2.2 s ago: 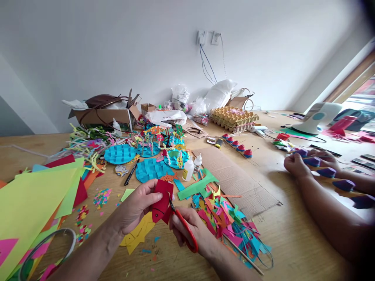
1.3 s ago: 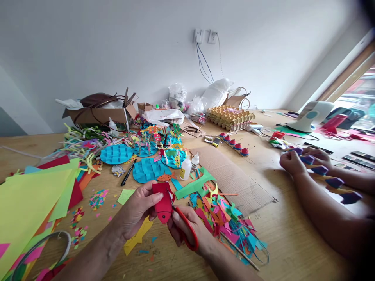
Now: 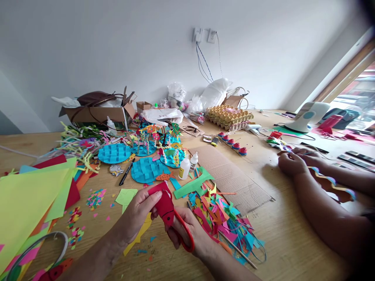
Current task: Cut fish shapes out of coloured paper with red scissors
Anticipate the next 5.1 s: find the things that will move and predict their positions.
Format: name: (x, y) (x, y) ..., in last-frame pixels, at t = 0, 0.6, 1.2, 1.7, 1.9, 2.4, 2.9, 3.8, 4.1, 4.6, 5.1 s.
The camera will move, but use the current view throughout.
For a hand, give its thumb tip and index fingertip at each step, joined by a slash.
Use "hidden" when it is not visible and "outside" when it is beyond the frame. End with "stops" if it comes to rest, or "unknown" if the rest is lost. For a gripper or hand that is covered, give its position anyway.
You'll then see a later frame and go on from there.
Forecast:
red paper fish: (164, 205) (166, 206) (167, 207) (166, 206) (165, 207) (165, 210) (163, 213) (160, 219) (155, 221) (153, 220) (160, 219)
left hand: (165, 193)/(164, 201) (166, 194)/(165, 200) (166, 194)/(163, 204) (165, 192)/(166, 200) (164, 192)/(166, 198) (165, 194)/(165, 203) (162, 193)/(165, 201) (164, 198)/(168, 205) (162, 201)/(161, 211) (159, 199)/(161, 207) (163, 199)/(167, 205)
right hand: (167, 211)/(164, 236) (166, 213)/(163, 234) (168, 212)/(162, 234) (167, 212)/(162, 233) (166, 212)/(162, 233) (164, 213)/(163, 234) (162, 216)/(169, 234) (163, 216)/(172, 232) (163, 220)/(173, 234) (165, 221)/(170, 237) (164, 217)/(171, 235)

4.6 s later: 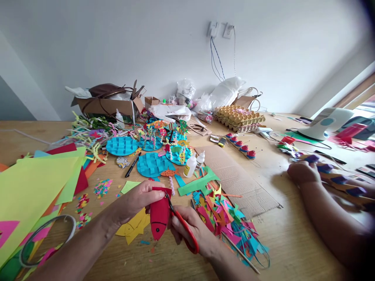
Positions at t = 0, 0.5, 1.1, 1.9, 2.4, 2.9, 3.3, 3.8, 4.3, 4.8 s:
red paper fish: (159, 214) (166, 214) (163, 216) (150, 225) (158, 209) (153, 212) (150, 213) (145, 214) (142, 217) (141, 216)
left hand: (166, 194)/(168, 202) (170, 194)/(173, 201) (169, 195)/(168, 205) (160, 206)/(156, 213) (168, 192)/(165, 198) (169, 195)/(166, 201) (168, 197)/(160, 203) (163, 201)/(156, 206) (161, 204)/(154, 209) (159, 205)/(151, 209)
right hand: (172, 216)/(175, 232) (171, 212)/(176, 230) (170, 216)/(176, 231) (170, 224)/(186, 230) (171, 214)/(179, 229) (168, 220)/(180, 229) (166, 221)/(180, 231) (166, 223)/(180, 233) (164, 224)/(181, 233) (164, 225)/(182, 233)

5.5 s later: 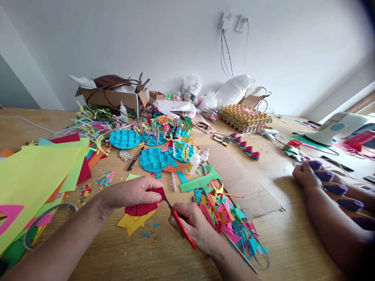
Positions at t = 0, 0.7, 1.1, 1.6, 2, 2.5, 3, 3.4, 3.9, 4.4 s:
red-handled scissors: (179, 221) (183, 216) (190, 205) (184, 212) stops
red paper fish: (142, 207) (152, 193) (171, 173) (159, 179) (160, 180) (161, 182) stops
left hand: (163, 199)/(153, 202) (165, 193)/(161, 197) (177, 185)/(176, 185) (172, 180)/(166, 193) (173, 182)/(168, 194) (175, 184)/(170, 197) (174, 184)/(171, 197) (174, 184)/(171, 198) (175, 183)/(170, 194) (175, 185)/(174, 193)
right hand: (168, 218)/(182, 226) (169, 211)/(180, 224) (187, 194)/(181, 214) (178, 201)/(175, 220) (177, 202)/(173, 218) (178, 202)/(172, 217) (178, 202)/(173, 217) (178, 202)/(173, 219) (179, 203)/(173, 219) (176, 203)/(170, 216)

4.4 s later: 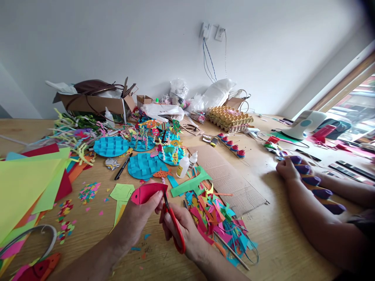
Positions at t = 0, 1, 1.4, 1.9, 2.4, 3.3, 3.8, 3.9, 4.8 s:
red paper fish: (148, 192) (147, 191) (146, 189) (146, 187) (147, 182) (150, 179) (150, 179) (150, 179) (154, 179)
left hand: (163, 192)/(162, 201) (164, 191)/(163, 198) (162, 191)/(163, 196) (161, 190)/(164, 194) (160, 190)/(164, 193) (160, 190)/(162, 195) stops
right hand: (164, 211)/(160, 225) (165, 208)/(166, 225) (165, 208)/(167, 226) (162, 212)/(170, 228) (163, 213)/(173, 229) (165, 217)/(173, 227) stops

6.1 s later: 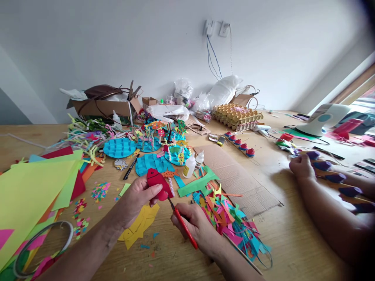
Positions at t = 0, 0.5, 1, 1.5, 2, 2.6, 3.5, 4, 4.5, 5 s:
red paper fish: (158, 183) (161, 188) (163, 196) (161, 199) (164, 200) (166, 199) (166, 199) (166, 203) (165, 203) (165, 209)
left hand: (164, 185)/(162, 190) (171, 190)/(169, 190) (163, 188)/(164, 190) (167, 191)/(162, 198) (169, 192)/(166, 200) (169, 191)/(165, 201) (170, 191)/(167, 201) (171, 194)/(166, 203) (171, 196)/(167, 203) (171, 201)/(171, 207)
right hand: (168, 217)/(184, 227) (176, 208)/(174, 223) (177, 207)/(175, 224) (174, 213)/(172, 227) (176, 212)/(172, 228) (174, 214)/(172, 228) (173, 213)/(177, 230) (168, 218)/(177, 232) (169, 216)/(176, 232) (175, 211)/(171, 226)

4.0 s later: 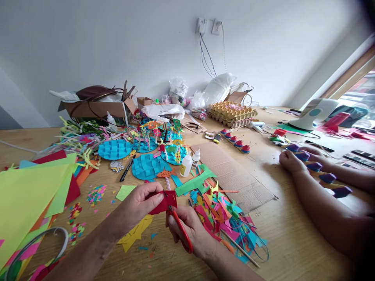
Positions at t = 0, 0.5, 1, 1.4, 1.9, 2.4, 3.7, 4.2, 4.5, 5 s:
red-handled scissors: (179, 225) (178, 226) (180, 218) (182, 212) (175, 223) (175, 229) (180, 168) (183, 159) (187, 158) (179, 165)
red paper fish: (162, 203) (162, 203) (162, 209) (162, 206) (173, 232) (168, 229) (151, 170) (153, 156) (158, 152) (146, 160)
red paper offcut: hidden hidden (175, 195) (179, 191) (180, 196) (224, 214) hidden hidden hidden hidden
left hand: (167, 194)/(162, 204) (167, 196)/(164, 203) (168, 201)/(168, 207) (169, 200)/(168, 206) (183, 187)/(185, 189) (218, 200)/(215, 209) unknown
right hand: (165, 218)/(174, 232) (165, 216)/(173, 232) (171, 210)/(169, 226) (175, 209)/(169, 223) (164, 208)/(164, 231) (157, 210)/(152, 212) (164, 173)/(170, 166) (164, 160)/(169, 156) (170, 156)/(175, 153) (161, 165)/(167, 160)

